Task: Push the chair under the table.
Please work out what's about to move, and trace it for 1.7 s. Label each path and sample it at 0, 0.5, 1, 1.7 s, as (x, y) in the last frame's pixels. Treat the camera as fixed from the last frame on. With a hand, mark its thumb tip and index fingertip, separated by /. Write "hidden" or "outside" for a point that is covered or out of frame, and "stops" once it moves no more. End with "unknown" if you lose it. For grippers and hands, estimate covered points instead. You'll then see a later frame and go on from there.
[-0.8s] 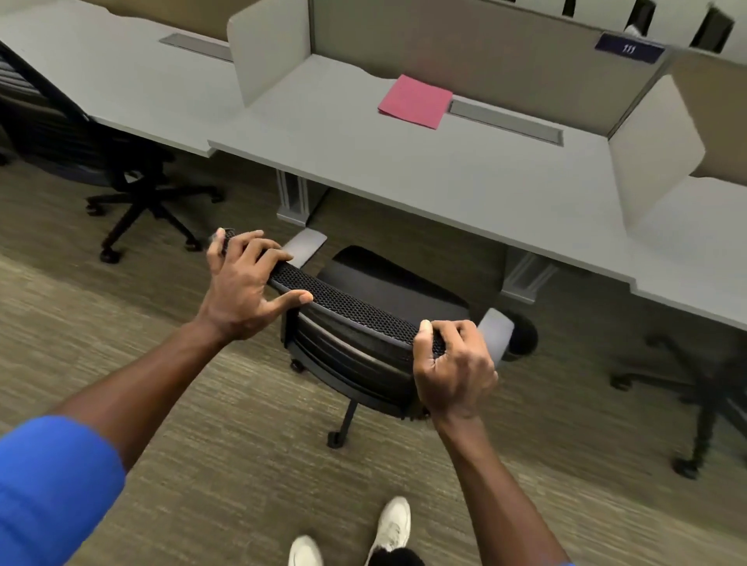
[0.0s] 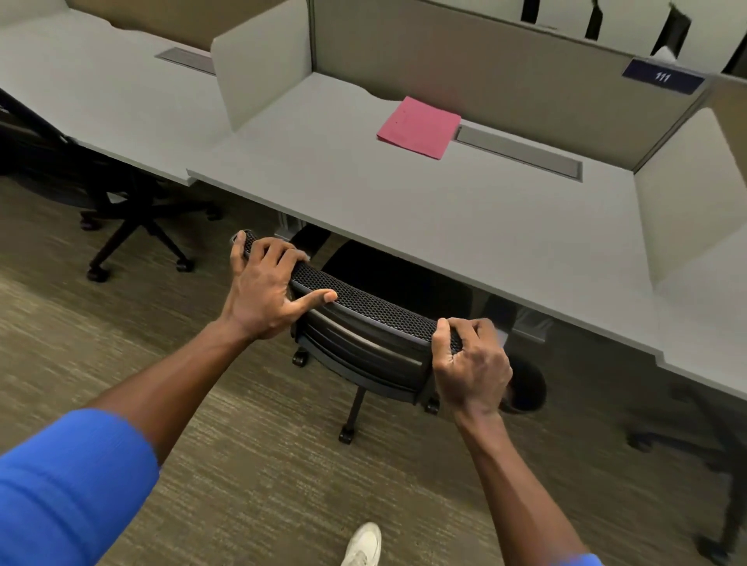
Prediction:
black mesh-back office chair: (364, 330) (394, 280) (389, 257) (389, 251)
left hand: (327, 291)/(303, 263) (356, 239)/(333, 221) (370, 215)/(344, 204) (375, 214)/(351, 203)
right hand: (446, 322)/(448, 326) (459, 263)/(461, 272) (471, 241)/(467, 249) (483, 234)/(475, 241)

